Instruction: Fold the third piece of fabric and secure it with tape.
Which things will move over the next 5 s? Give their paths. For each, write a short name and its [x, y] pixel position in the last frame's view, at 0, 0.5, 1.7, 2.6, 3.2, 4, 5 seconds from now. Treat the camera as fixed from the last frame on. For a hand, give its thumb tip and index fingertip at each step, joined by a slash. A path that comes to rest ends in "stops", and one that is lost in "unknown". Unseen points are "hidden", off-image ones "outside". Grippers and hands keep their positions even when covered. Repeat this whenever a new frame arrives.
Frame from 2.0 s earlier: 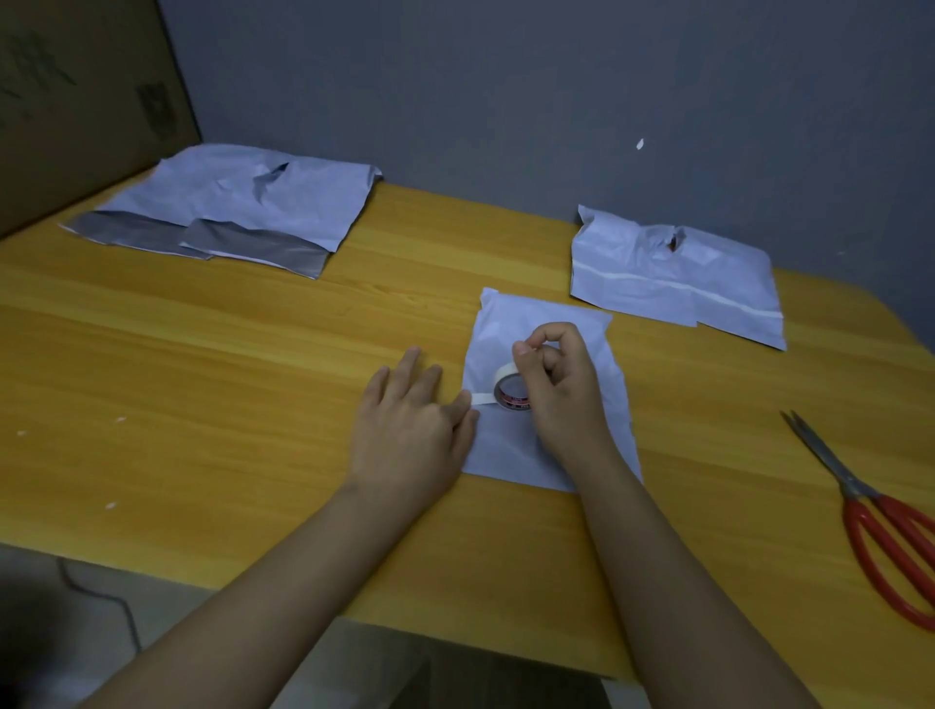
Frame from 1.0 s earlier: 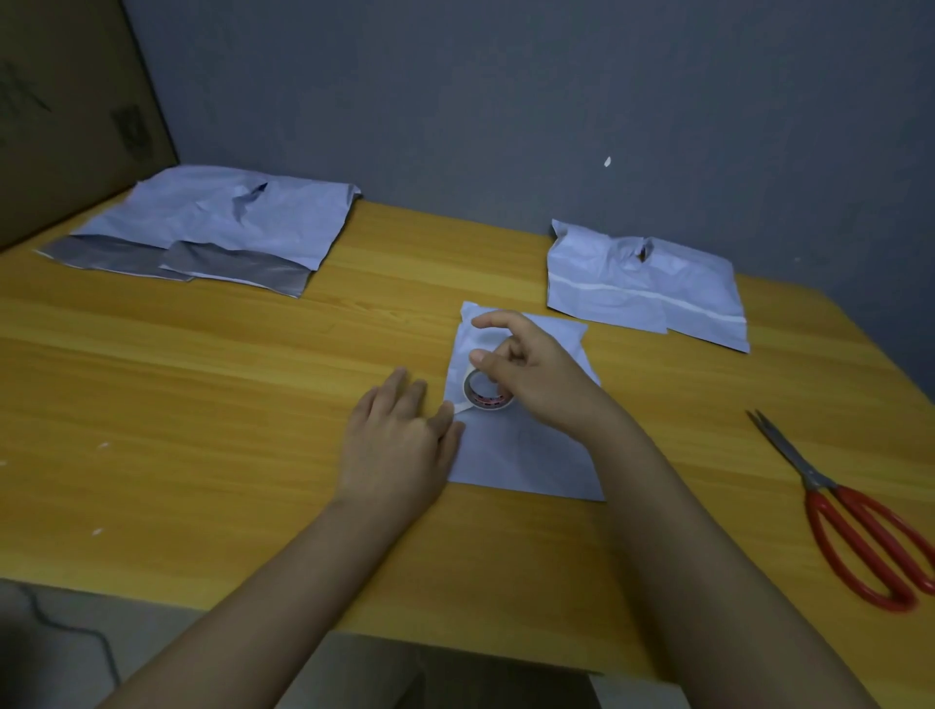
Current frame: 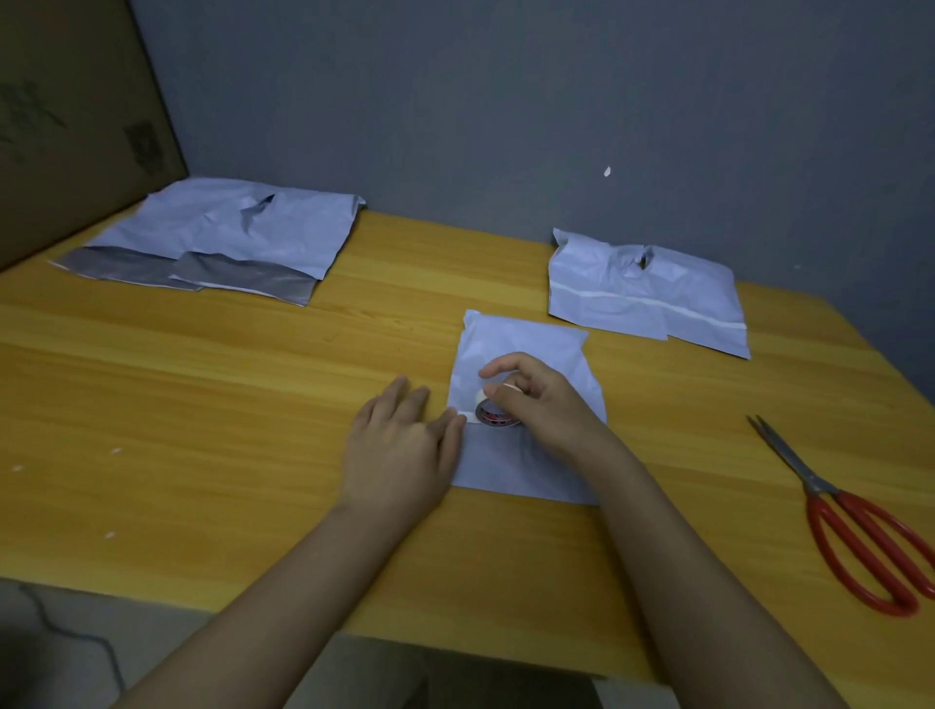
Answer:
small roll of white tape: [498, 406] [499, 408] [499, 405] [517, 401] [519, 404] [521, 396] [524, 406]
left hand: [453, 426]/[441, 444] [455, 442]/[446, 422] [486, 452]/[469, 393] stops
right hand: [484, 381]/[479, 379] [483, 385]/[486, 391] [488, 376]/[501, 380] [517, 370]/[526, 361] [510, 367]/[522, 323] [512, 358]/[530, 309] [512, 376]/[513, 328]

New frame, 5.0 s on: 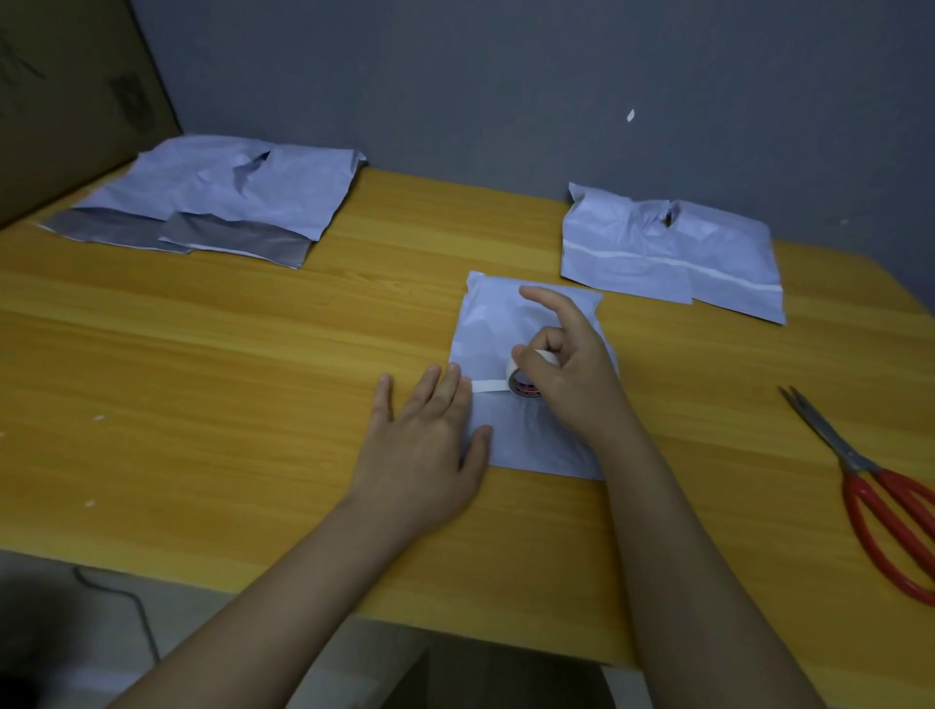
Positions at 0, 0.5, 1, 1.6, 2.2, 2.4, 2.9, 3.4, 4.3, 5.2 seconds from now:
left hand: [489, 420]/[469, 362] [492, 417]/[471, 362] [488, 421]/[479, 355] [489, 426]/[475, 361] [495, 420]/[477, 361] [499, 406]/[481, 355] [505, 421]/[481, 362] [518, 436]/[487, 355] [516, 424]/[490, 360] [517, 410]/[494, 354]
right hand: [516, 342]/[518, 288] [518, 347]/[507, 303] [519, 349]/[505, 306] [515, 343]/[510, 293] [514, 348]/[505, 307] [514, 349]/[504, 308] [514, 349]/[506, 310] [513, 349]/[506, 308] [512, 353]/[528, 342] [524, 355]/[527, 351]

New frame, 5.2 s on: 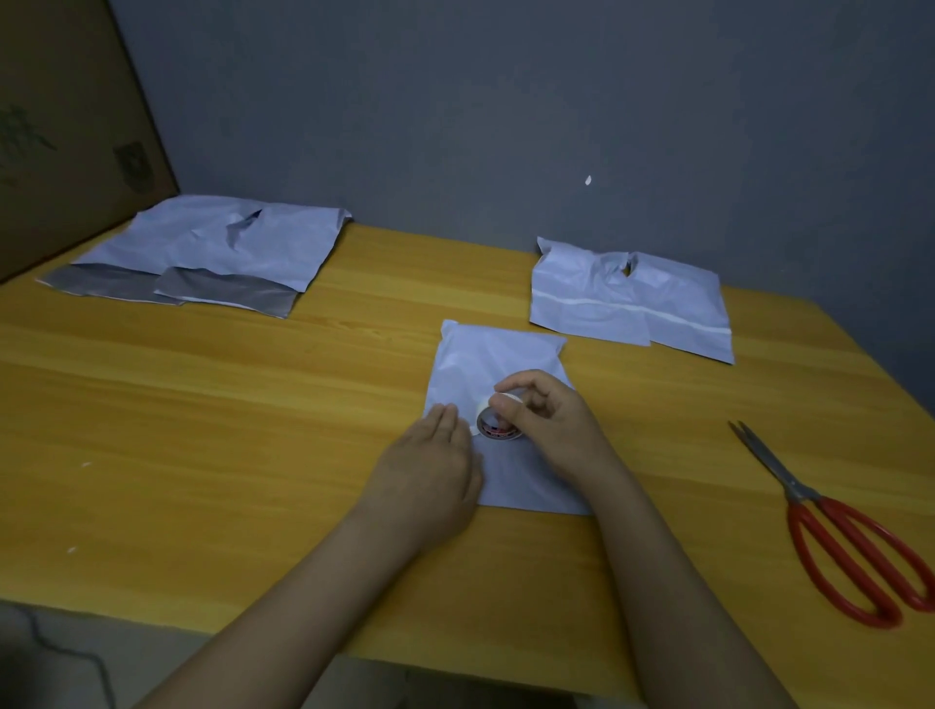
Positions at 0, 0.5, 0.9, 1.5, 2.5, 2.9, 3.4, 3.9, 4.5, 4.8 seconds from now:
small roll of white tape: [498, 418] [497, 414] [498, 415] [499, 415] [510, 414] [513, 415] [518, 416] [522, 414] stops
left hand: [484, 448]/[465, 396] [476, 453]/[453, 431] [474, 458]/[455, 424] [489, 456]/[467, 397] [485, 459]/[465, 415] [484, 461]/[465, 415] [478, 459]/[470, 391] stops
right hand: [492, 397]/[495, 393] [496, 399]/[492, 387] [499, 414]/[489, 384] [510, 408]/[492, 380] [533, 416]/[501, 382] [541, 419]/[500, 383] [547, 417]/[503, 387] stops

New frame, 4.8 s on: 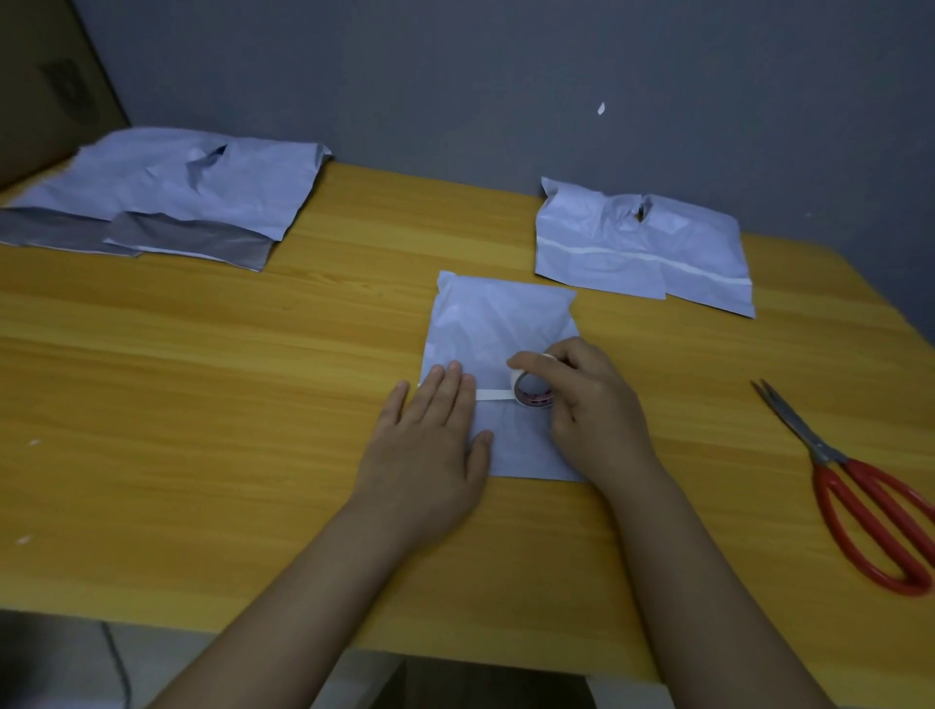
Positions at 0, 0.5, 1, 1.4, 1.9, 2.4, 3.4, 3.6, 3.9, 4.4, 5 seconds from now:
left hand: [486, 431]/[473, 354] [487, 432]/[474, 356] [488, 433]/[475, 356] [489, 434]/[489, 359] [497, 424]/[475, 359] [473, 405]/[449, 349] [517, 427]/[491, 365] [519, 432]/[492, 367] [512, 435]/[488, 368] [512, 433]/[482, 363] [516, 439]/[483, 361]
right hand: [566, 378]/[512, 357] [568, 382]/[512, 354] [560, 379]/[508, 355] [560, 381]/[508, 356] [560, 382]/[508, 357] [558, 383]/[508, 359] [564, 379]/[513, 347] [546, 369]/[534, 312] [540, 373]/[539, 374] [551, 369]/[540, 344] [559, 371]/[540, 336]

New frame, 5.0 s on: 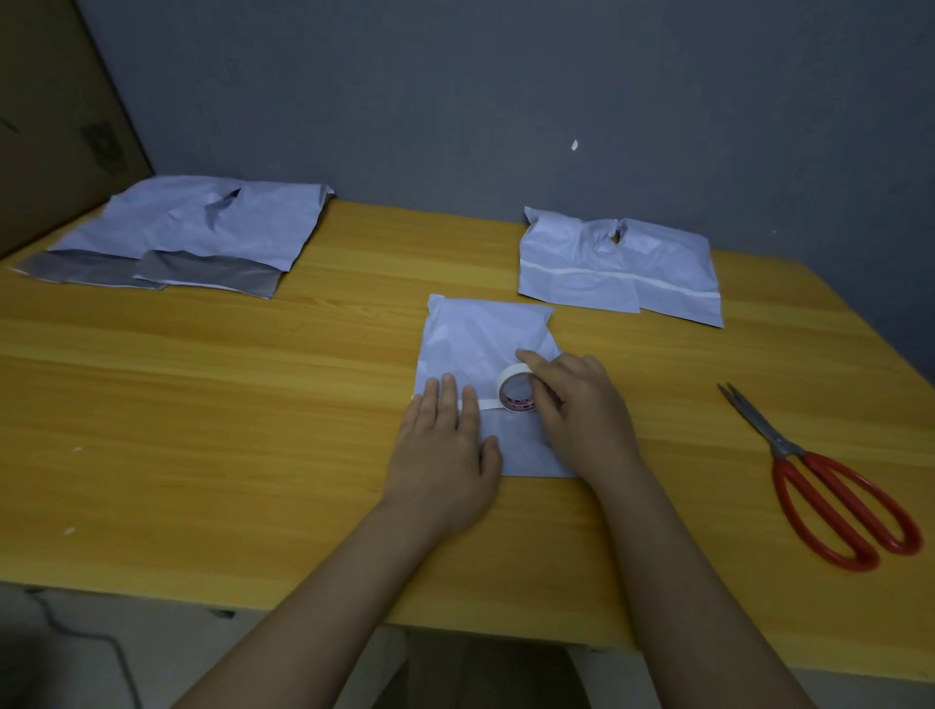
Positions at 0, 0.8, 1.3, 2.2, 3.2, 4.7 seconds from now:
left hand: [495, 437]/[469, 372] [492, 435]/[468, 373] [494, 433]/[469, 372] [496, 435]/[482, 400] [499, 427]/[483, 374] [505, 435]/[485, 377]

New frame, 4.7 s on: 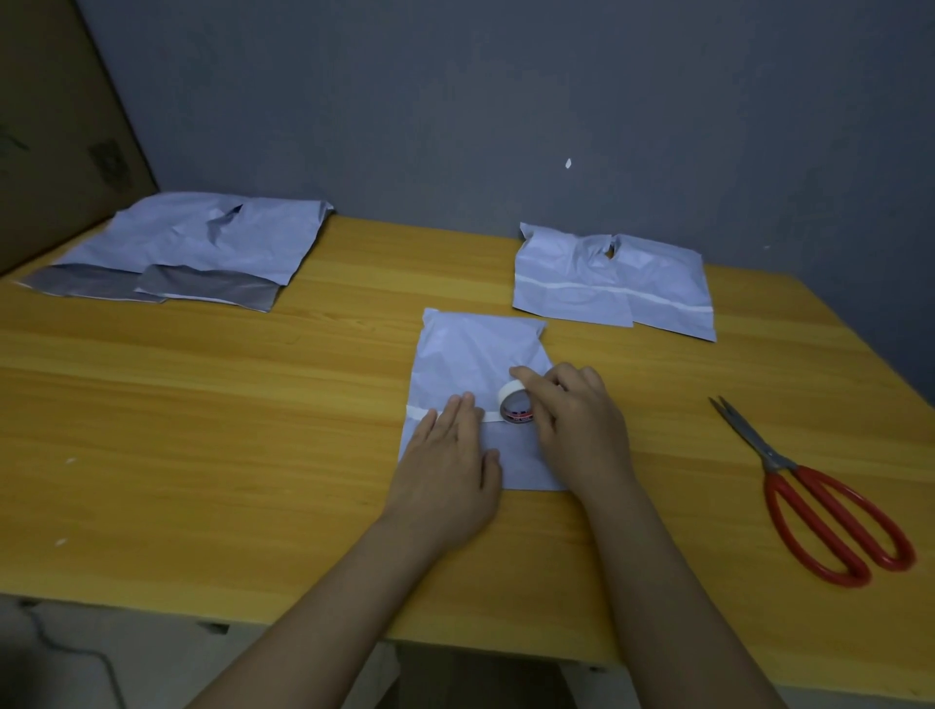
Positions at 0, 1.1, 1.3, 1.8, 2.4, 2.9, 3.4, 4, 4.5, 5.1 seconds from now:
left hand: [495, 447]/[477, 390] [501, 442]/[485, 405] [506, 431]/[474, 379] [508, 451]/[482, 400] [474, 446]/[479, 394] [476, 443]/[469, 444] [470, 450]/[471, 443] [472, 447]/[474, 434] stops
right hand: [539, 393]/[518, 369] [540, 394]/[517, 373] [541, 394]/[520, 372] [535, 400]/[518, 374] [514, 406]/[506, 355] [516, 413]/[511, 385] [520, 407]/[504, 378] [528, 408]/[504, 375] [542, 412]/[507, 374] [574, 417]/[523, 372]

